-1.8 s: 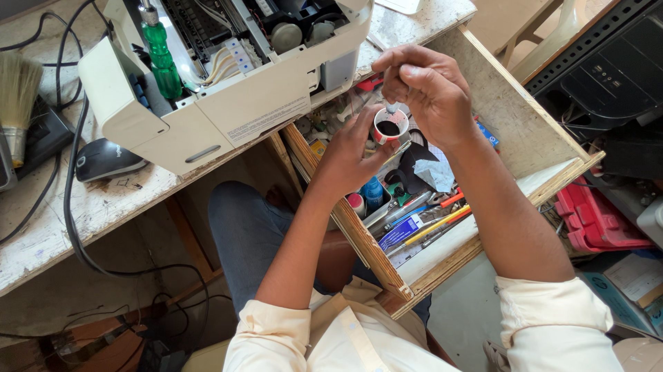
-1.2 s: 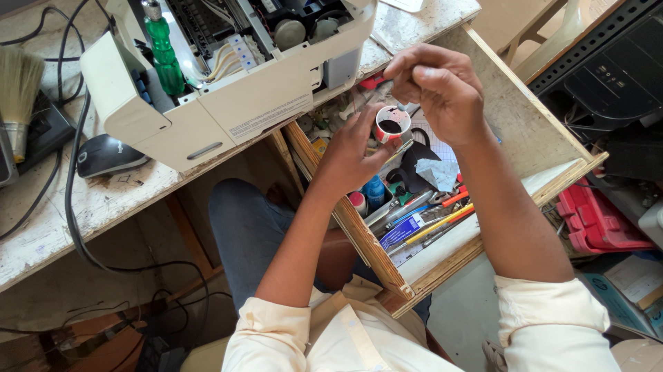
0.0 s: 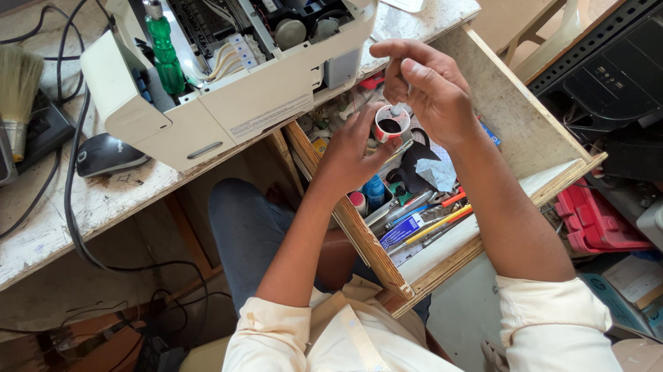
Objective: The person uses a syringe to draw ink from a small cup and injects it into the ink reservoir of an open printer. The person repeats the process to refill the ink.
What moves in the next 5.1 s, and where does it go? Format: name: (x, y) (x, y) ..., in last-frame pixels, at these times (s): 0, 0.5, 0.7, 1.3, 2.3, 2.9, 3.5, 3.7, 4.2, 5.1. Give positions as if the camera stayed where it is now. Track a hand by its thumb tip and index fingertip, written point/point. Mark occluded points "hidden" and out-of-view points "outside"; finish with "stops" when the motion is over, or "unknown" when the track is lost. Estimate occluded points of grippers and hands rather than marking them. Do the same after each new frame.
clear plastic syringe: (399, 104) (409, 106) (415, 105) (408, 92) (404, 77) (419, 61) (421, 62) (421, 66) (411, 75) (426, 73)
left hand: (401, 141)/(388, 104) (400, 142)/(388, 105) (398, 142)/(385, 105) (401, 141)/(379, 108) (396, 134)/(373, 99) (396, 135)/(375, 103) stops
right hand: (410, 65)/(377, 50) (412, 74)/(386, 47) (419, 67)/(397, 47) (412, 63)/(387, 53) (419, 54)/(385, 60) (443, 35)/(420, 60) (440, 43)/(417, 66) (447, 44)/(417, 63) (425, 55)/(408, 58) (469, 51)/(408, 57)

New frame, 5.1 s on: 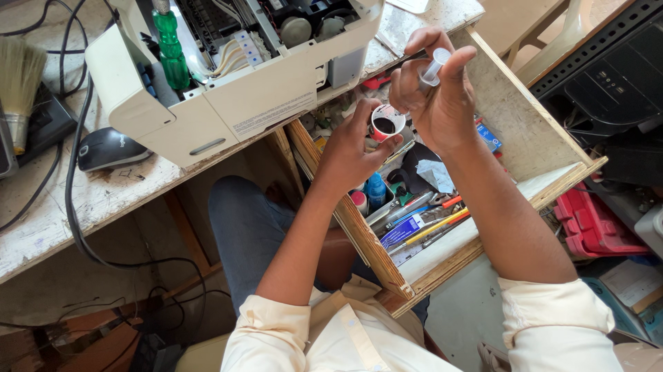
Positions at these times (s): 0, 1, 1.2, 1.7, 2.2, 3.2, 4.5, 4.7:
small red and white ink cup: (386, 122) (386, 122) (386, 123) (379, 115) (376, 112) (381, 53) (359, 111) (300, 147)
clear plastic syringe: (430, 73) (425, 72) (422, 73) (430, 72) (407, 93) hidden (396, 97) (386, 106)
left hand: (403, 139)/(381, 105) (404, 139)/(381, 105) (404, 139)/(381, 106) (396, 133)/(378, 101) (385, 132)/(373, 93) (383, 124)/(362, 94) (375, 128)/(353, 92) (315, 161)/(285, 131)
right hand: (473, 53)/(413, 57) (463, 53)/(415, 49) (451, 48)/(416, 50) (397, 79)/(404, 63) (382, 134)/(377, 87) (379, 68)/(401, 32) (372, 130)/(371, 79) (364, 134)/(364, 96)

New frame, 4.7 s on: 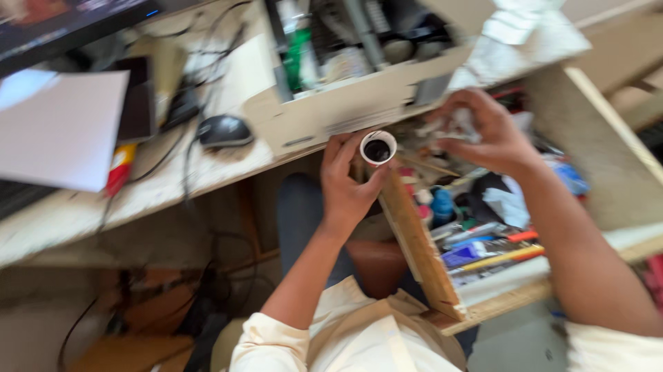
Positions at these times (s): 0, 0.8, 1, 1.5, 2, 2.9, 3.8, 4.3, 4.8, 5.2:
small red and white ink cup: (377, 149) (131, 185) (132, 183) (50, 218) (25, 224) (42, 225) stops
clear plastic syringe: (464, 124) (446, 129) (449, 128) (457, 124) (457, 128) (457, 127) (494, 112) (480, 105) (417, 132) (245, 163)
left hand: (390, 161)/(371, 131) (148, 193)/(112, 188) (148, 190)/(113, 187) (68, 220)/(34, 226) (28, 214)/outside outside (471, 153)/(456, 115) (444, 164)/(422, 132) (420, 150)/(412, 139) (251, 167)/(243, 155)
right hand: (437, 146)/(444, 112) (420, 148)/(421, 121) (423, 147)/(422, 116) (430, 143)/(433, 113) (429, 146)/(427, 114) (438, 145)/(430, 111) (515, 93)/(498, 89) (504, 96)/(498, 91) (434, 146)/(442, 146) (431, 148)/(428, 132)

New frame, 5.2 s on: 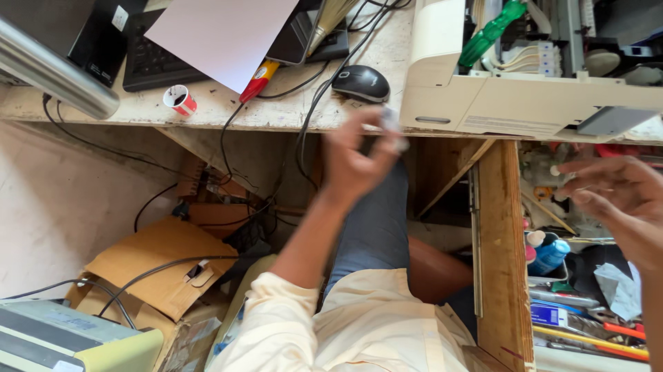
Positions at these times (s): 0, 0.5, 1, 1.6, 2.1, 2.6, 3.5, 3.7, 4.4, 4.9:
clear plastic syringe: (390, 126) (268, 109) (264, 107) (277, 113) (277, 113) (277, 113) (277, 113) (277, 113) hidden hidden
left hand: (393, 132)/(391, 118) (263, 115)/(257, 106) (251, 122)/(253, 106) (264, 128)/(256, 102) (534, 146)/(550, 137) (662, 92)/outside outside outside outside outside
right hand: (575, 195)/(579, 177) (630, 186)/(640, 173) outside outside outside (654, 193)/outside outside outside outside outside

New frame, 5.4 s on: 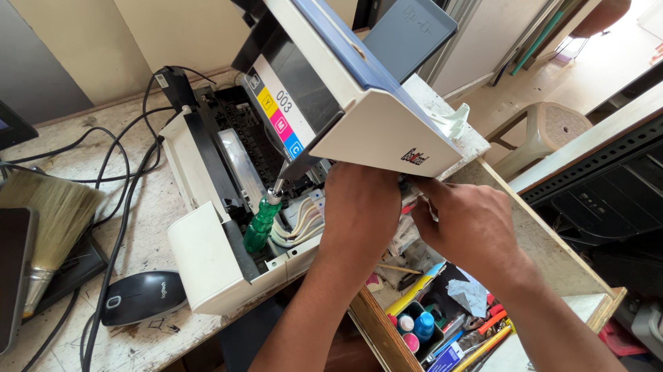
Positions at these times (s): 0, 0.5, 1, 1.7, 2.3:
right hand: (419, 203)/(410, 179) (416, 203)/(413, 181) (419, 202)/(411, 179) (401, 225)/(408, 188) (400, 224)/(420, 178)

